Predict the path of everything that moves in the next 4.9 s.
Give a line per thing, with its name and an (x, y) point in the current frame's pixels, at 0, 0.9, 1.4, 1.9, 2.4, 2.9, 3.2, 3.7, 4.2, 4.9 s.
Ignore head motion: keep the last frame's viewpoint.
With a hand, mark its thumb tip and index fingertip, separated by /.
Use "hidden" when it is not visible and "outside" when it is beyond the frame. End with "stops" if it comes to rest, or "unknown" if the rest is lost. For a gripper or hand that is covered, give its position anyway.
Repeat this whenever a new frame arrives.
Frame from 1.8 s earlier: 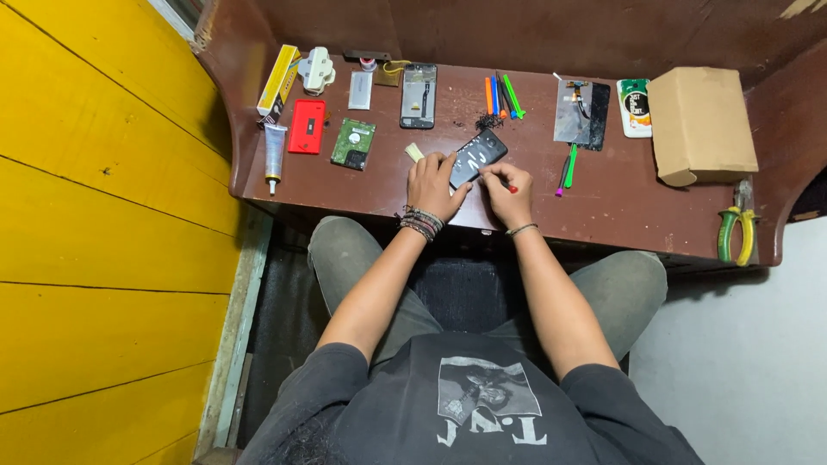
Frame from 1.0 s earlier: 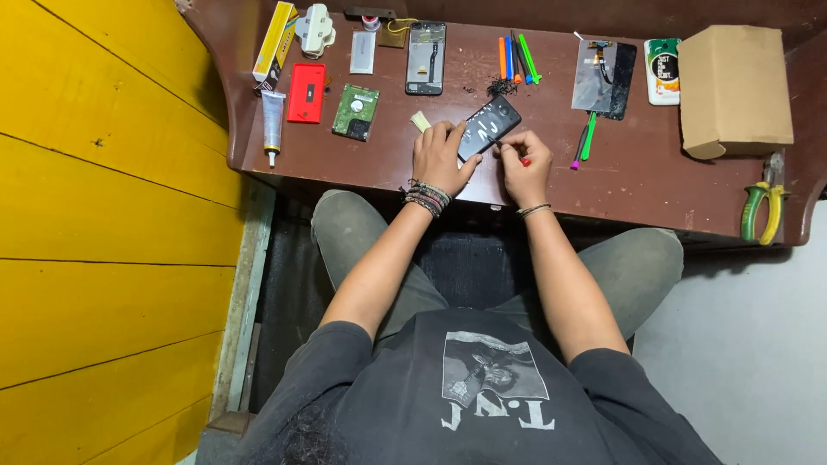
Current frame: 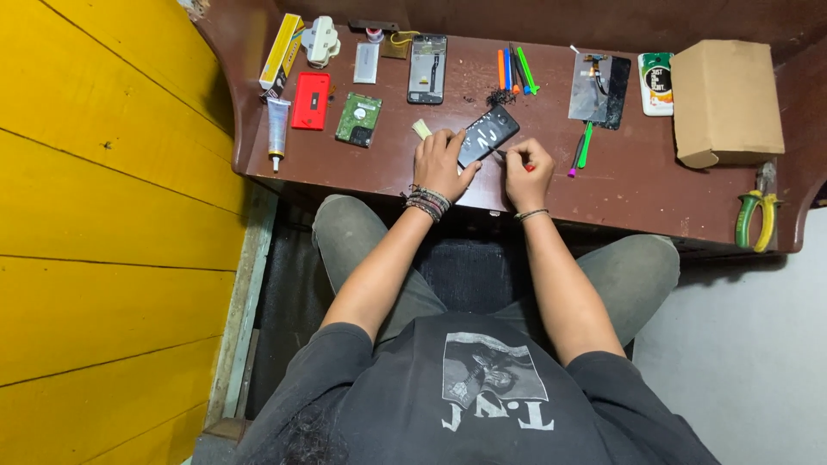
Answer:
small red-handled blade tool: (523, 161) (514, 164) (512, 168) (505, 169) stops
right hand: (512, 155)/(507, 153) (501, 156)/(499, 155) (499, 159)/(498, 159) (496, 160)/(496, 157) stops

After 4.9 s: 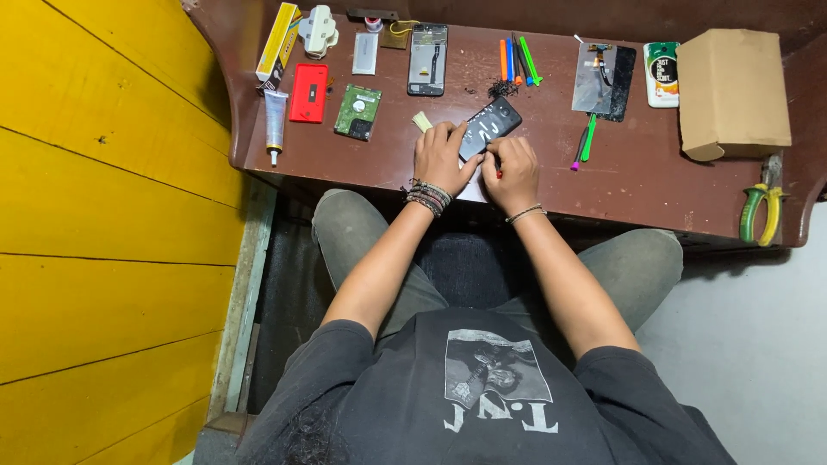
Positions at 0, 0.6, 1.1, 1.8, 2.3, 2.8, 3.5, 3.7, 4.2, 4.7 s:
small red-handled blade tool: (498, 167) (495, 169) (503, 165) (503, 166) (515, 160) (529, 178) (512, 191) stops
small pale yellow brush: (423, 123) (423, 123) (423, 123) (423, 123) (423, 123) (408, 157) (409, 137) (445, 143) (452, 133) (458, 145)
left hand: (480, 158)/(464, 124) (479, 159)/(464, 124) (480, 159)/(462, 125) (480, 160)/(462, 126) (479, 165)/(461, 124) (429, 200)/(438, 171) (415, 132)/(421, 130) (450, 142)/(455, 133) (460, 132)/(464, 124) (464, 146)/(469, 139)
right hand: (487, 154)/(489, 151) (483, 156)/(484, 154) (489, 156)/(489, 153) (489, 157)/(488, 156) (505, 142)/(501, 137) (515, 160)/(512, 157) (500, 172)/(499, 170) (496, 181)/(496, 177) stops

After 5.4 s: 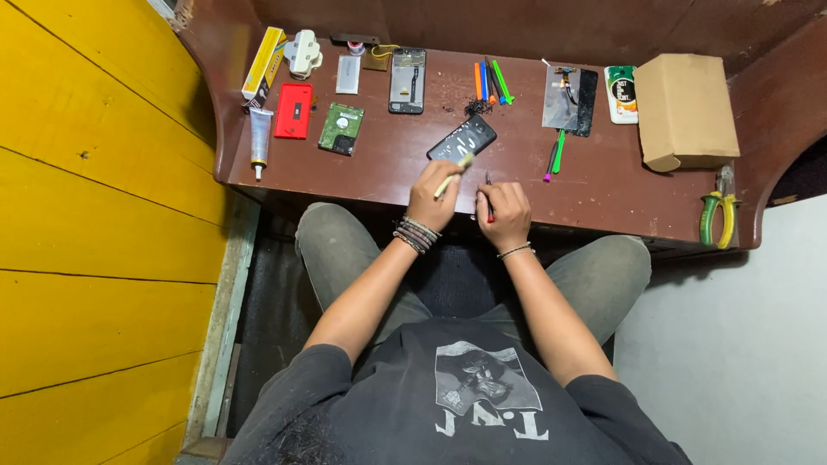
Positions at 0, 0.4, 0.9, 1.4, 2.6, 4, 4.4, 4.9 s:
small pale yellow brush: (454, 176) (459, 180) (452, 172) (443, 157) (452, 141) (418, 155) (451, 181) (423, 170)
left hand: (456, 177)/(462, 172) (463, 185)/(470, 177) (456, 175)/(464, 168) (444, 165)/(450, 157) (456, 144)/(462, 137) (420, 159)/(425, 153) (454, 186)/(460, 181) (427, 174)/(433, 168)

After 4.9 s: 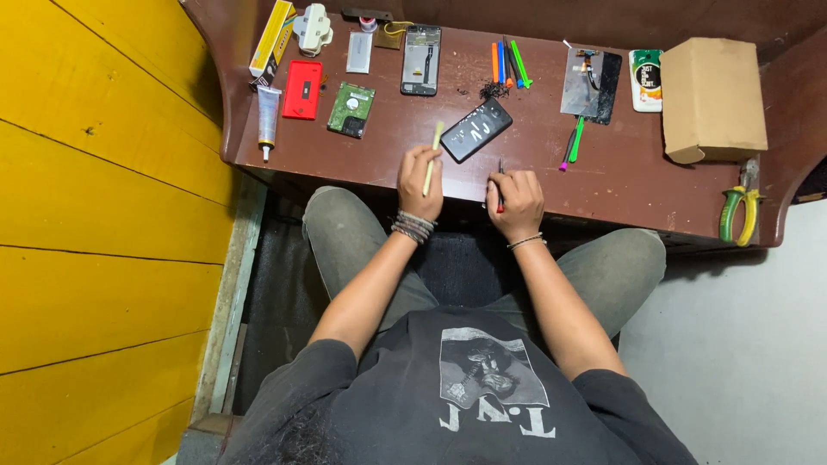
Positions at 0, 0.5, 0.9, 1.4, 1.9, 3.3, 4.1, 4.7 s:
small red-handled blade tool: (500, 196) (502, 167) (499, 156) (499, 159) (498, 161) (495, 164) (495, 161) (503, 160)
small pale yellow brush: (433, 155) (434, 127) (435, 116) stops
left hand: (437, 159)/(443, 153) (462, 153)/(453, 123) (470, 162)/(453, 125) (470, 162)/(454, 124) (469, 163)/(454, 125) (472, 163)/(452, 123) (473, 164)/(460, 127) (468, 158)/(461, 125)
right hand: (491, 181)/(490, 176) (489, 155)/(488, 148) (485, 149)/(483, 146) (486, 149)/(484, 148) (483, 150)/(482, 150) (482, 152)/(480, 151) (482, 149)/(478, 147) (490, 150)/(491, 149)

